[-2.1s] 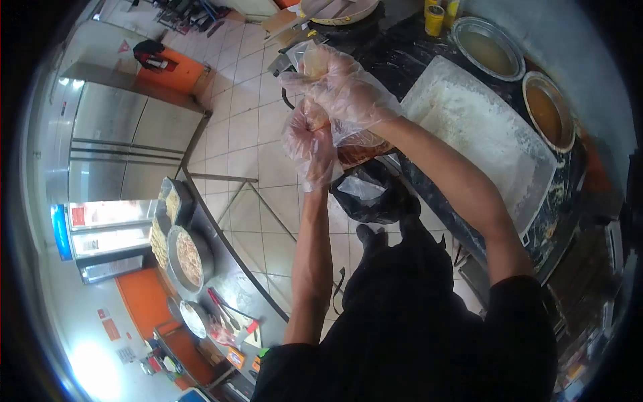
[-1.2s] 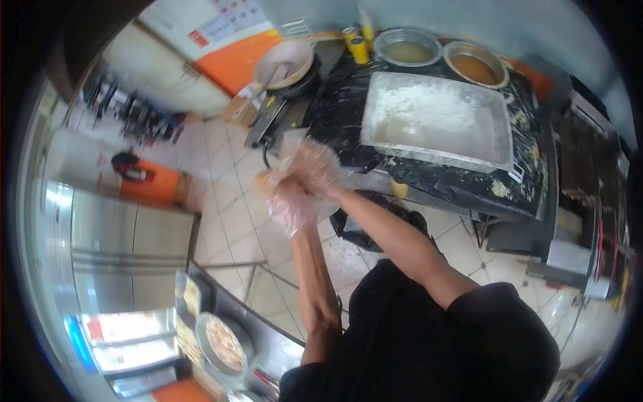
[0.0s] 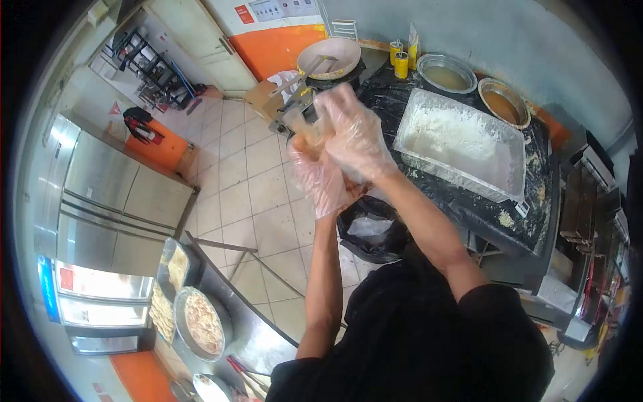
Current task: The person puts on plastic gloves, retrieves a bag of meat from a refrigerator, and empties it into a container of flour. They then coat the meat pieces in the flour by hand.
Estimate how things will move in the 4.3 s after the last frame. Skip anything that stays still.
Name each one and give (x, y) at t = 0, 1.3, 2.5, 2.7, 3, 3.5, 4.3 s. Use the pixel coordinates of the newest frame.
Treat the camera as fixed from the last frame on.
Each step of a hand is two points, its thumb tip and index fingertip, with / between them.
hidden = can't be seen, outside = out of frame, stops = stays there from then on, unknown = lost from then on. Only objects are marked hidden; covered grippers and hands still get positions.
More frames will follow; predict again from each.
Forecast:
clear plastic meat bag with orange print: (321, 151) (381, 144) (508, 113) (491, 115) (434, 128) (360, 197) (363, 230)
left hand: (331, 136)/(307, 130) (329, 153)/(356, 126) (509, 85)/(502, 85) (477, 112)/(471, 106) (421, 149)/(419, 142) (331, 272)/(327, 273) (359, 329)/(358, 328)
right hand: (326, 118)/(326, 107) (414, 123)/(415, 108) (522, 131)/(521, 128) (510, 123)/(510, 117) (454, 131)/(451, 109) (370, 207)/(367, 198) (368, 229)/(374, 227)

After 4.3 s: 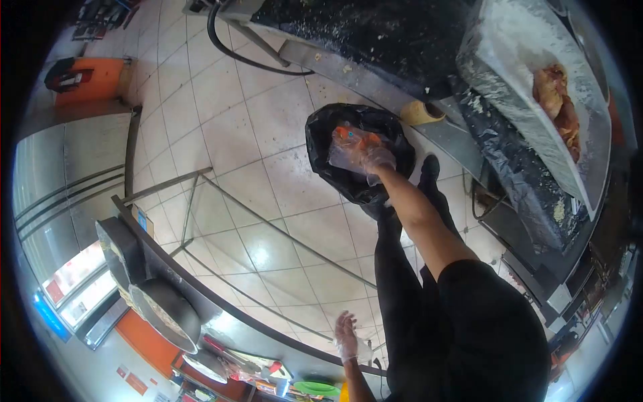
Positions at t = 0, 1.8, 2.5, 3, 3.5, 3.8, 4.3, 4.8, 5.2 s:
pile of raw chicken pieces: (557, 106) (554, 104) (552, 106) (561, 97) (543, 108) (572, 100) (541, 102) (570, 94) (534, 93)
left hand: (348, 316)/(347, 309) (533, 82)/(506, 59) (559, 78)/(532, 68) (565, 78)/(553, 57) (566, 62)/(547, 57) (566, 79)/(562, 58) (534, 68)/(509, 56) (577, 87)/(562, 57) (533, 58)/(519, 40)
right hand: (359, 148)/(368, 143) (583, 112)/(582, 110) (569, 96)/(564, 89) (582, 108)/(572, 110) (547, 84)/(544, 76) (586, 99)/(584, 96) (565, 128)/(561, 105) (582, 107)/(581, 102) (559, 92)/(558, 85)

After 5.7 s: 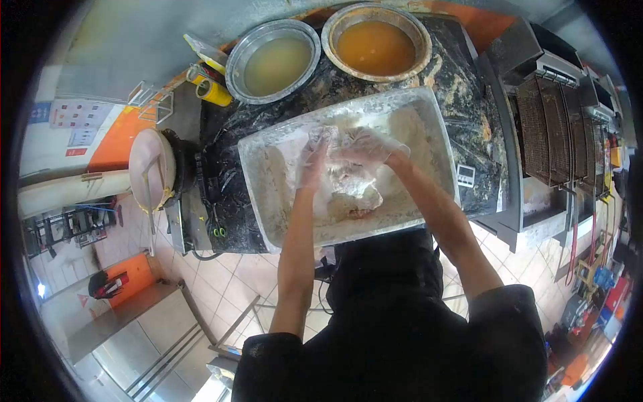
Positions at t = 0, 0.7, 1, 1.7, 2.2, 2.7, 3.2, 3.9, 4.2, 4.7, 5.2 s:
floured chicken piece: hidden hidden hidden hidden (331, 156) (345, 144) (372, 125) (278, 69) stops
floured chicken piece: hidden hidden hidden hidden hidden hidden hidden hidden (299, 170) (319, 157) (314, 149)
left hand: (323, 141)/(327, 133) (326, 172)/(322, 174) (330, 168)/(330, 167) (324, 156)/(322, 154) (316, 151)/(317, 145) (305, 148)/(318, 139) (355, 160)/(339, 134) (294, 172)/(278, 155) (300, 166)/(297, 158) (311, 157)/(302, 145) (318, 151)/(307, 138)
right hand: (347, 151)/(333, 147) (367, 181)/(366, 180) (353, 188)/(356, 182) (344, 138)/(354, 127) (325, 153)/(324, 153) (343, 143)/(336, 137) (359, 122)/(358, 115) (290, 82)/(295, 81) (337, 148)/(336, 130) (320, 155)/(320, 141) (328, 148)/(327, 141)

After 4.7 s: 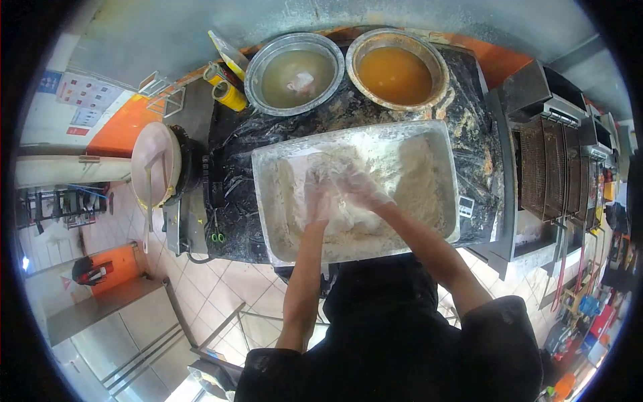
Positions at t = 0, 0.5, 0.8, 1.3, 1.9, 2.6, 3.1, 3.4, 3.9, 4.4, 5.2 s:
floured chicken piece: (330, 176) (328, 168) (338, 168) (375, 167) (300, 80) (310, 70) stops
floured chicken piece: hidden hidden hidden hidden hidden hidden hidden hidden (344, 174) (350, 173) (388, 172)
left hand: (322, 176)/(315, 162) (334, 172)/(324, 157) (336, 166)/(330, 153) (322, 172)/(313, 156) (330, 175)/(311, 179) (304, 197)/(299, 202) (328, 198)/(309, 179) (320, 197)/(309, 177) (348, 186)/(341, 167) (345, 171)/(337, 154) (343, 172)/(339, 162)
right hand: (335, 176)/(335, 162) (344, 170)/(342, 162) (349, 163)/(344, 160) (366, 162)/(363, 158) (297, 78)/(300, 65) (341, 210)/(341, 201) (386, 211)/(379, 201) (385, 210)/(380, 201) (353, 186)/(352, 177) (362, 176)/(366, 164) (379, 177)/(380, 160)

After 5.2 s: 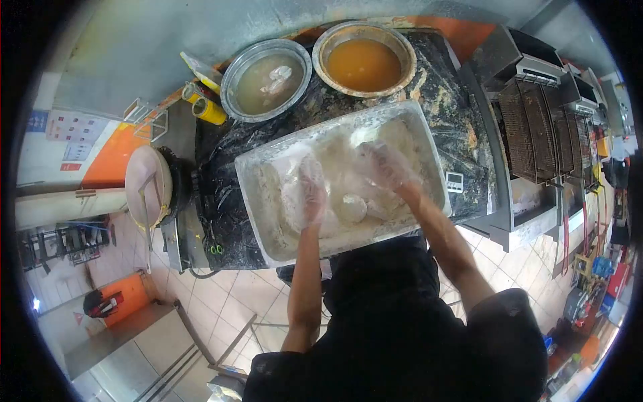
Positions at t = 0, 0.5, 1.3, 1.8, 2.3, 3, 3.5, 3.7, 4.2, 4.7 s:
floured chicken piece: (368, 159) (273, 91) (263, 100) stops
floured chicken piece: hidden hidden hidden (320, 168) (333, 163) (357, 154) (323, 108) (280, 84) stops
left hand: (320, 164)/(317, 156) (326, 186)/(305, 178) (291, 183)/(281, 177) (324, 166)/(308, 156) (323, 167)/(319, 156) (329, 159)/(326, 151) (355, 206)/(355, 197) (342, 205)/(335, 205) (284, 211)/(282, 209) (295, 199)/(290, 199)
right hand: (358, 164)/(358, 148) (274, 80)/(278, 74) (371, 171)/(368, 163) (334, 163)/(327, 151) (340, 158)/(336, 151) (350, 156)/(348, 150) (329, 115)/(319, 100) (280, 88)/(282, 75) (350, 194)/(368, 183) (345, 195)/(344, 188)

